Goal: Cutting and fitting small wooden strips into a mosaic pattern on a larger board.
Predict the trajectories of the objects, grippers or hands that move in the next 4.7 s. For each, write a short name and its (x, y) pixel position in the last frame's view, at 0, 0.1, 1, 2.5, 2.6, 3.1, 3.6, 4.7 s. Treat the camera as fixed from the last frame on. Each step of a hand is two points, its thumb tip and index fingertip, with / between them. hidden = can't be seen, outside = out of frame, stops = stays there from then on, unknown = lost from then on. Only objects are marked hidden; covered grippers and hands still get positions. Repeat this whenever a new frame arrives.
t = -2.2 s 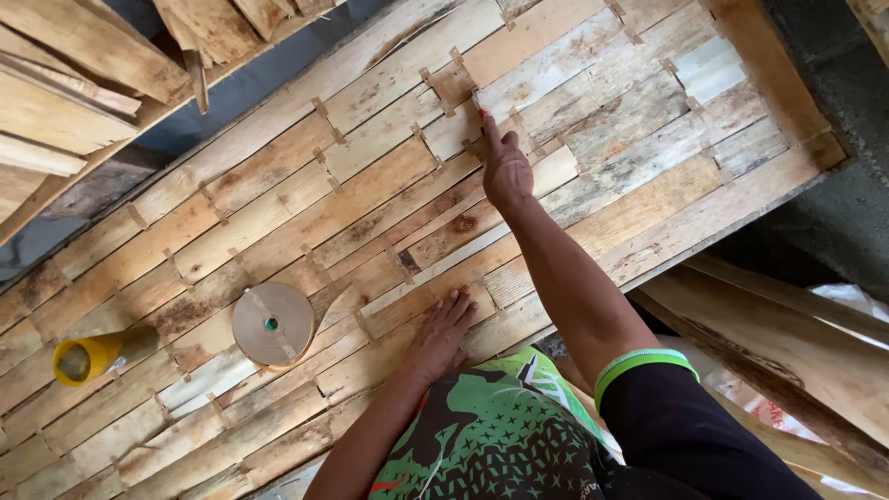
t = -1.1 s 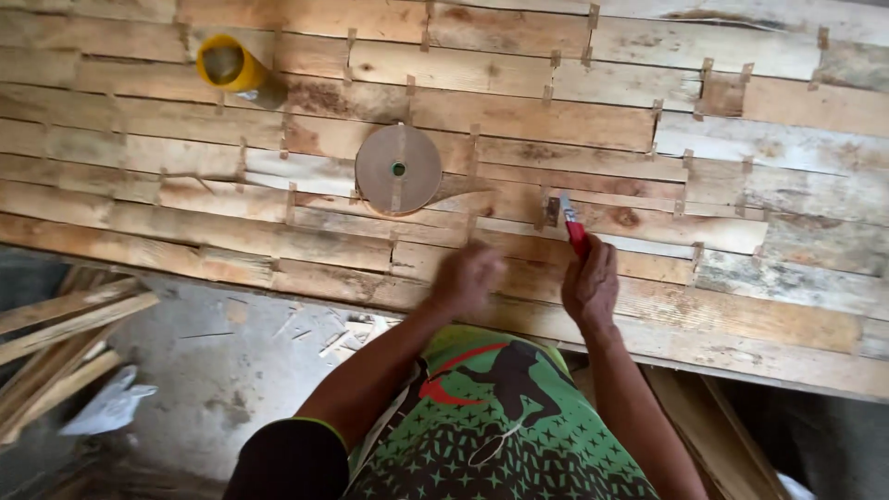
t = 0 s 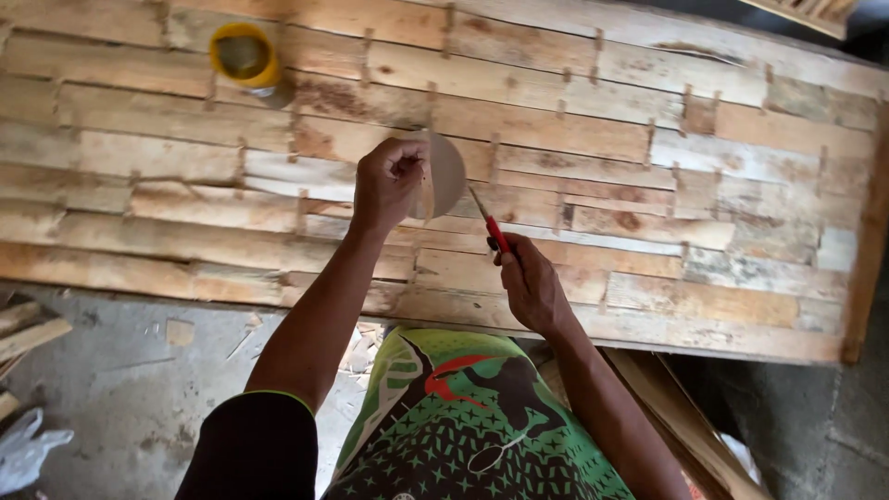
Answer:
red utility knife: (495, 232) (472, 225) (411, 204) hidden (487, 210) stops
strip of brown paper tape: (428, 183) (414, 188) (383, 196) (367, 193) (364, 190) (353, 181) (339, 182) (272, 137)
left hand: (423, 162)/(424, 147) (405, 168)/(406, 153) (380, 199)/(389, 171) (343, 176)/(327, 143) (341, 178)/(324, 145) (308, 166)/(307, 154) (297, 156)/(293, 153) (260, 143)/(262, 138)
right hand: (507, 253)/(495, 241) (482, 248)/(472, 235) (435, 217)/(421, 194) (451, 202)/(459, 183) (413, 197)/(411, 177) (390, 196)/(390, 186) (359, 167)/(354, 149) (285, 140)/(281, 127)

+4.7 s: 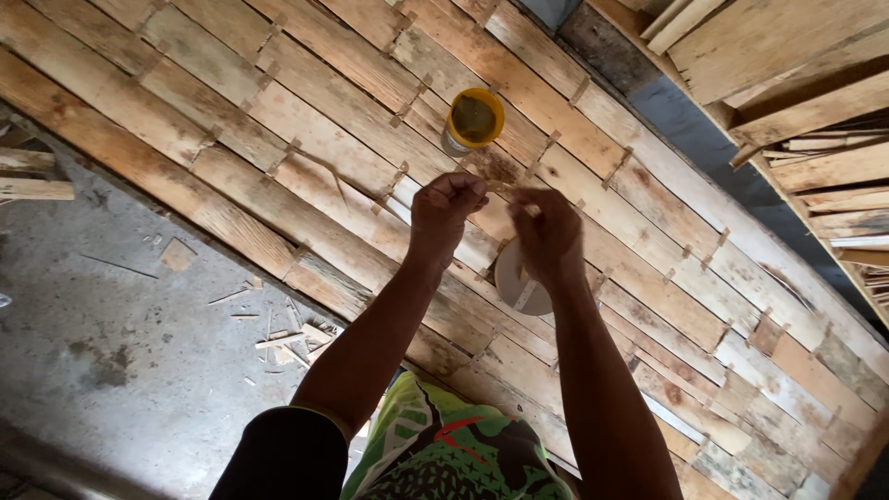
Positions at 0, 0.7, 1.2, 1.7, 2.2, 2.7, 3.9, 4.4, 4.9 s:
strip of brown paper tape: (497, 190) (474, 157) (462, 139) (459, 137) (462, 134) (470, 137) (464, 131) (466, 131) (490, 168)
left hand: (478, 186)/(479, 180) (464, 156)/(462, 149) (463, 137)/(415, 132) (457, 131)/(413, 132) (440, 132)/(399, 118) (455, 135)/(435, 100) (451, 131)/(432, 112) (457, 130)/(437, 115) (476, 158)/(447, 132)
right hand: (518, 205)/(522, 193) (482, 157)/(484, 156) (476, 140)/(478, 145) (473, 138)/(476, 141) (488, 136)/(489, 141) (484, 140)/(487, 135) (473, 162)/(478, 129) (480, 154)/(482, 128) (512, 174)/(530, 148)

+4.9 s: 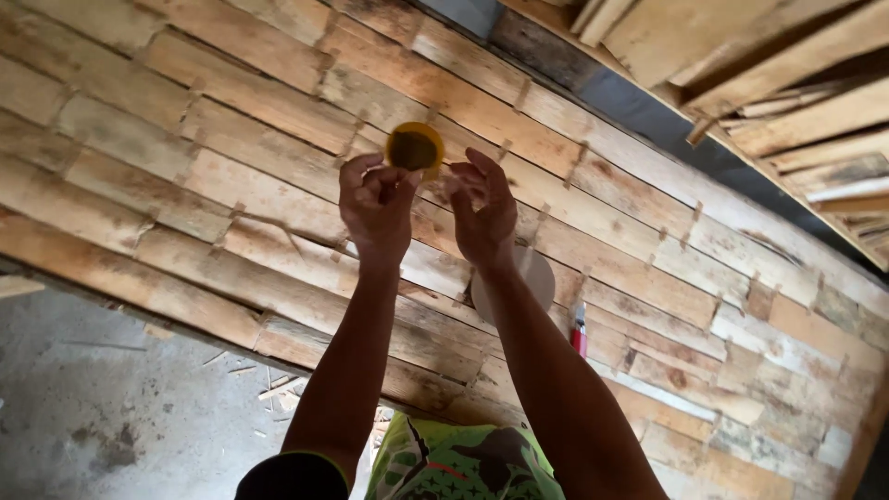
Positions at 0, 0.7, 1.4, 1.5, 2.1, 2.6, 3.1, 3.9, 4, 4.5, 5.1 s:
strip of brown paper tape: (432, 183) (572, 263) (735, 333) (760, 331) (773, 322) (773, 293) (775, 297) (673, 350) (655, 350) (640, 364) (615, 333)
left hand: (416, 176)/(380, 157) (567, 263)/(551, 237) (687, 364)/(689, 331) (699, 367)/(700, 332) (745, 324)/(755, 285) (746, 325)/(754, 286) (749, 324)/(752, 286) (662, 349)/(657, 348) (643, 351)/(640, 351) (638, 367)/(623, 367) (627, 344)/(618, 343)
right hand: (455, 184)/(468, 154) (584, 268)/(601, 253) (781, 335)/(793, 331) (801, 333)/(814, 330) (799, 332)/(806, 325) (794, 296)/(794, 288) (788, 297)/(787, 293) (693, 350)/(698, 340) (674, 352)/(678, 340) (660, 370)/(662, 354) (645, 361)/(653, 347)

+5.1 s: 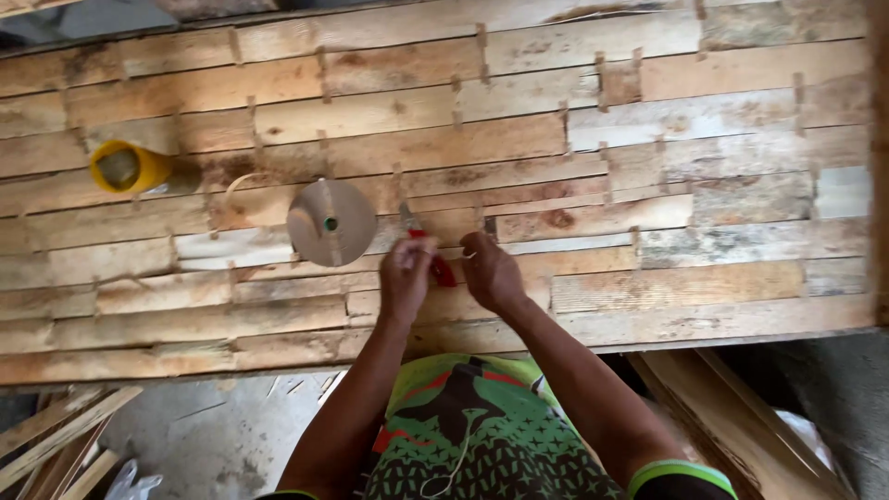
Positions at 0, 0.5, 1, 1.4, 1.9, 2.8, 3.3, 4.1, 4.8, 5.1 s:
red utility knife: (428, 250) (423, 233) (639, 158) (636, 137) (640, 136) (635, 135) (643, 134) (624, 135) (629, 142) (623, 136)
strip of brown paper tape: (420, 246) (350, 239) (572, 116) (620, 87) stops
left hand: (436, 249)/(436, 252) (358, 250)/(351, 243) (574, 178)/(567, 119) (593, 153)/(614, 87) (591, 153)/(621, 88) (585, 157)/(617, 92) (586, 160)/(618, 93) (585, 155)/(618, 93) (584, 159)/(617, 94) (592, 160)/(614, 92)
right hand: (460, 257)/(466, 240) (428, 254)/(434, 234) (639, 180)/(640, 163) (643, 160)/(642, 146) (644, 157)/(639, 146) (645, 154)/(647, 147) (646, 156)/(636, 153) (622, 157)/(630, 159) (635, 174)/(627, 161) (619, 174)/(626, 156)

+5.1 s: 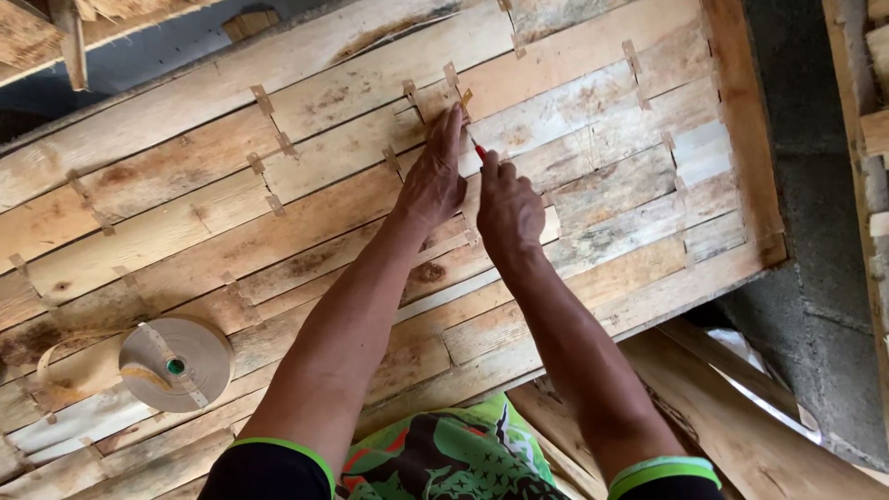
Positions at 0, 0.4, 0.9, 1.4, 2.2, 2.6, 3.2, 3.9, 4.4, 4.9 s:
red utility knife: (481, 153) (489, 155) (492, 136) (502, 110) (499, 144) (491, 148) (577, 150) (573, 128) stops
left hand: (463, 178)/(454, 105) (451, 178)/(450, 106) (451, 180)/(455, 108) (445, 173)/(452, 106) (455, 178)/(450, 107) (449, 177)/(448, 108) (453, 175)/(455, 107) (456, 177)/(453, 109) (458, 181)/(460, 105) (466, 182)/(456, 126)
right hand: (494, 189)/(496, 164) (502, 173)/(491, 154) (523, 140)/(505, 123) (533, 95)/(507, 103) (525, 168)/(510, 157) (510, 177)/(512, 161) (575, 172)/(586, 158) (472, 112)/(469, 85) (489, 104)/(502, 87) (471, 106)/(469, 87)

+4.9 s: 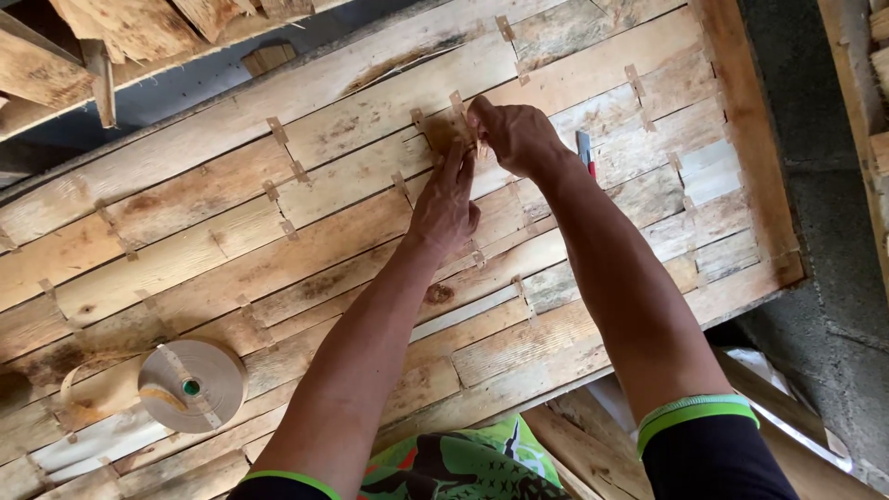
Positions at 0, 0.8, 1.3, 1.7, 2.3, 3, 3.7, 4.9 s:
red utility knife: (588, 157) (588, 157) (588, 157) (588, 157) (588, 157) (588, 157) (588, 157) (598, 204)
left hand: (477, 205)/(466, 151) (489, 199)/(471, 142) (484, 197)/(470, 147) (483, 200)/(470, 146) (486, 196)/(471, 140) (485, 198)/(471, 142) (501, 208)/(462, 133) (366, 319)/(305, 297)
right hand: (481, 131)/(478, 114) (482, 122)/(468, 110) (457, 121)/(459, 116) (472, 131)/(473, 97) (466, 138)/(485, 109) (476, 126)/(484, 105) (483, 147)/(492, 107) (595, 191)/(614, 181)

